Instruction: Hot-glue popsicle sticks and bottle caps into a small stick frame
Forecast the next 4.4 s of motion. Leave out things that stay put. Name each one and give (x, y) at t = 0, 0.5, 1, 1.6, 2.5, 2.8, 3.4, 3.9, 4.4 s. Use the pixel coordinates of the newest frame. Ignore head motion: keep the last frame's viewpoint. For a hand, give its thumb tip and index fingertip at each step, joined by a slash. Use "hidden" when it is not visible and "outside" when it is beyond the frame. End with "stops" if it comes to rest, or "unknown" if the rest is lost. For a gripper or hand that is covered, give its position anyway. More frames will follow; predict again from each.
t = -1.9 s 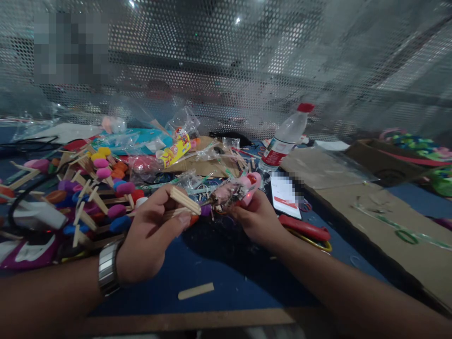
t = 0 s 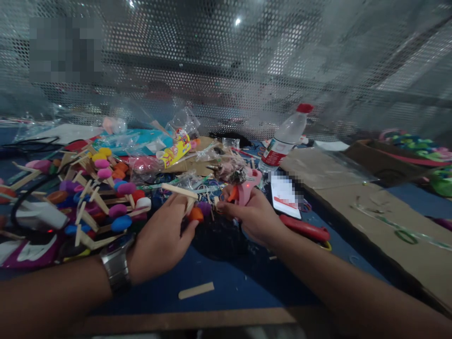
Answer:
popsicle stick frame: (184, 197) (179, 196) (193, 203) (203, 218) (211, 234) (212, 236) (211, 230) (212, 238) (213, 232)
orange bottle cap: (196, 215) (207, 212) (220, 211) (221, 218) (221, 224) (220, 225) (219, 222) (215, 208) (211, 210)
pink hot glue gun: (242, 179) (234, 184) (253, 185) (256, 193) (259, 201) (259, 203) (253, 199) (239, 187) (233, 184)
left hand: (193, 217)/(193, 218) (201, 218)/(194, 218) (199, 214)/(197, 240) (203, 225)/(202, 245) (208, 228)/(196, 248) (209, 230)/(191, 249) (203, 226)/(201, 246) (224, 241)/(218, 250) (232, 244)/(221, 254)
right hand: (212, 206)/(225, 199) (209, 221)/(212, 205) (225, 219)/(237, 205) (226, 233)/(241, 213) (226, 244)/(234, 224) (224, 246)/(233, 228) (224, 239)/(234, 218) (221, 214)/(231, 209) (214, 219)/(223, 209)

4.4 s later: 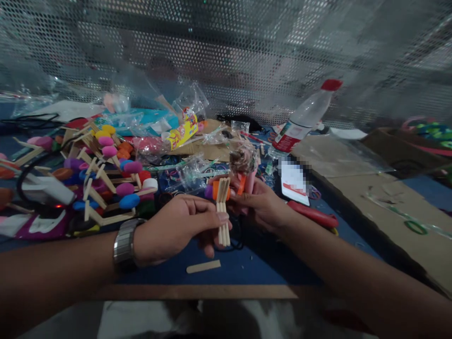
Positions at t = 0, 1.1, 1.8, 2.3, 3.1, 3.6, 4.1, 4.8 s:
popsicle stick frame: (222, 212) (221, 208) (222, 209) (222, 208) (222, 207) (222, 208) (221, 208) (212, 200)
pink hot glue gun: (244, 164) (238, 164) (240, 163) (240, 164) (239, 162) (239, 161) (239, 162) (246, 154)
left hand: (243, 223)/(229, 233) (235, 213)/(232, 231) (240, 216)/(230, 232) (234, 217)/(231, 233) (238, 221)/(230, 229) (238, 224)/(230, 231) (240, 219)/(231, 230) (221, 207)/(218, 220)
right hand: (223, 199)/(231, 191) (222, 193)/(218, 183) (224, 192)/(223, 184) (223, 193)/(221, 182) (223, 192)/(220, 181) (223, 192)/(220, 183) (223, 192)/(222, 183) (230, 184)/(227, 166)

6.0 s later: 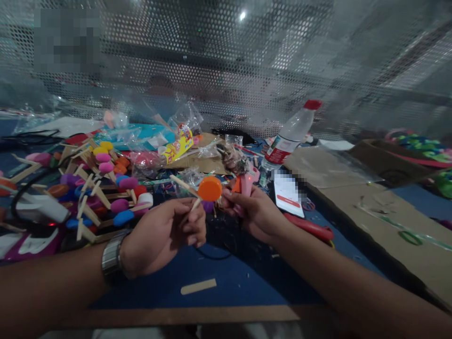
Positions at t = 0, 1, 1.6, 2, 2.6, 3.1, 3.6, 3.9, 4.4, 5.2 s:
popsicle stick frame: (192, 195) (198, 219) (217, 216) (215, 217) (214, 216) (214, 217) (214, 217) (212, 217) (208, 230) (209, 253)
orange bottle cap: (210, 189) (202, 189) (235, 211) (234, 212) (232, 212) (232, 214) (233, 213) (233, 217) (218, 222) (206, 275)
pink hot glue gun: (241, 169) (246, 168) (256, 174) (253, 176) (252, 177) (250, 177) (247, 176) (247, 171) (249, 174) (247, 185)
left hand: (197, 208)/(192, 221) (217, 214)/(217, 210) (209, 215)/(221, 207) (207, 213)/(223, 205) (208, 213)/(224, 208) (205, 213)/(224, 213) (205, 213)/(221, 211) (210, 213)/(213, 210) (212, 215)/(212, 215) (221, 237)/(211, 244)
right hand: (220, 194)/(226, 193) (226, 199)/(236, 194) (255, 196)/(245, 191) (247, 202)/(243, 195) (243, 207)/(242, 199) (244, 210)/(240, 200) (248, 211)/(238, 198) (243, 190)/(238, 192) (229, 187)/(238, 196) (221, 198)/(230, 191)

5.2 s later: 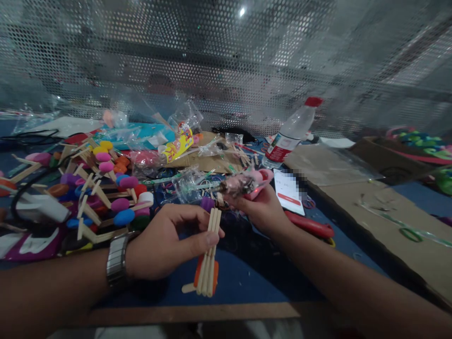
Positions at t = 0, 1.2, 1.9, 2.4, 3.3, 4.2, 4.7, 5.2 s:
popsicle stick frame: (210, 252) (208, 249) (208, 268) (208, 273) (207, 262) (206, 245) (202, 240) (203, 238)
orange bottle cap: (206, 275) (205, 270) (203, 281) (203, 285) (198, 282) (202, 270) (206, 262) (202, 262)
pink hot glue gun: (247, 184) (249, 173) (234, 190) (238, 168) (227, 159) (228, 168) stops
red and yellow scissors: (297, 223) (297, 223) (297, 223) (297, 223) (297, 223) (287, 230) (288, 230) (299, 228)
left hand: (222, 236)/(212, 244) (218, 228)/(215, 232) (218, 243)/(212, 248) (218, 247)/(214, 252) (214, 242)/(209, 246) (215, 226)/(205, 238) (215, 222)/(201, 233) (217, 223)/(208, 225)
right hand: (221, 198)/(230, 190) (222, 194)/(236, 190) (219, 210)/(231, 197) (224, 188)/(233, 187) (221, 161)/(230, 163) (305, 238)/(299, 237) (310, 238)/(293, 227) unknown

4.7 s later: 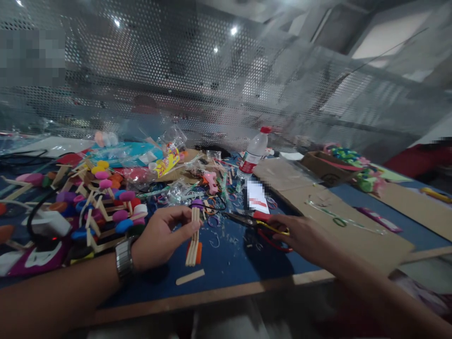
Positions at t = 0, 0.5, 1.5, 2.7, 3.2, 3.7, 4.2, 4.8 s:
popsicle stick frame: (194, 236) (194, 235) (195, 233) (195, 245) stops
red and yellow scissors: (256, 225) (259, 220) (271, 201) (229, 213) (229, 212) (229, 211) (230, 212) (230, 205)
left hand: (202, 221)/(192, 232) (203, 221)/(197, 226) (206, 221)/(200, 228) (201, 226)/(197, 237) (203, 227)/(201, 236) (203, 229)/(202, 239) (205, 231)/(200, 243) (202, 227)/(202, 234)

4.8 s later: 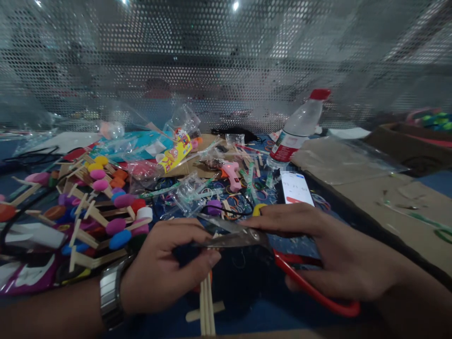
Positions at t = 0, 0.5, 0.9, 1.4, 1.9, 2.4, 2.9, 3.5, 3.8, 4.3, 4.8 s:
popsicle stick frame: (206, 286) (208, 287) (208, 289) (208, 290) (214, 299) (209, 291) (210, 291) (207, 290) (209, 287) stops
orange bottle cap: (205, 282) (205, 284) (205, 286) (206, 289) hidden hidden hidden (203, 292) hidden hidden hidden
red and yellow scissors: (271, 248) (270, 253) (271, 255) (270, 256) (267, 257) (270, 253) (272, 256) (271, 255) (267, 252) (272, 248) (269, 251)
left hand: (217, 250)/(216, 263) (218, 254)/(214, 268) (217, 255)/(211, 267) (217, 256)/(209, 271) (222, 262)/(222, 273) (219, 255)/(210, 277) (219, 256)/(211, 276) (220, 253)/(208, 275) (218, 253)/(215, 271) (214, 251)/(213, 267) (217, 251)/(217, 263)
right hand: (280, 277)/(239, 222) (275, 270)/(234, 228) (282, 277)/(236, 232) (275, 275)/(235, 236) (270, 270)/(230, 238) (275, 264)/(235, 230) (276, 272)/(232, 236) (274, 269)/(234, 235) (270, 264)/(234, 235) (269, 263)/(236, 228) (273, 260)/(235, 233)

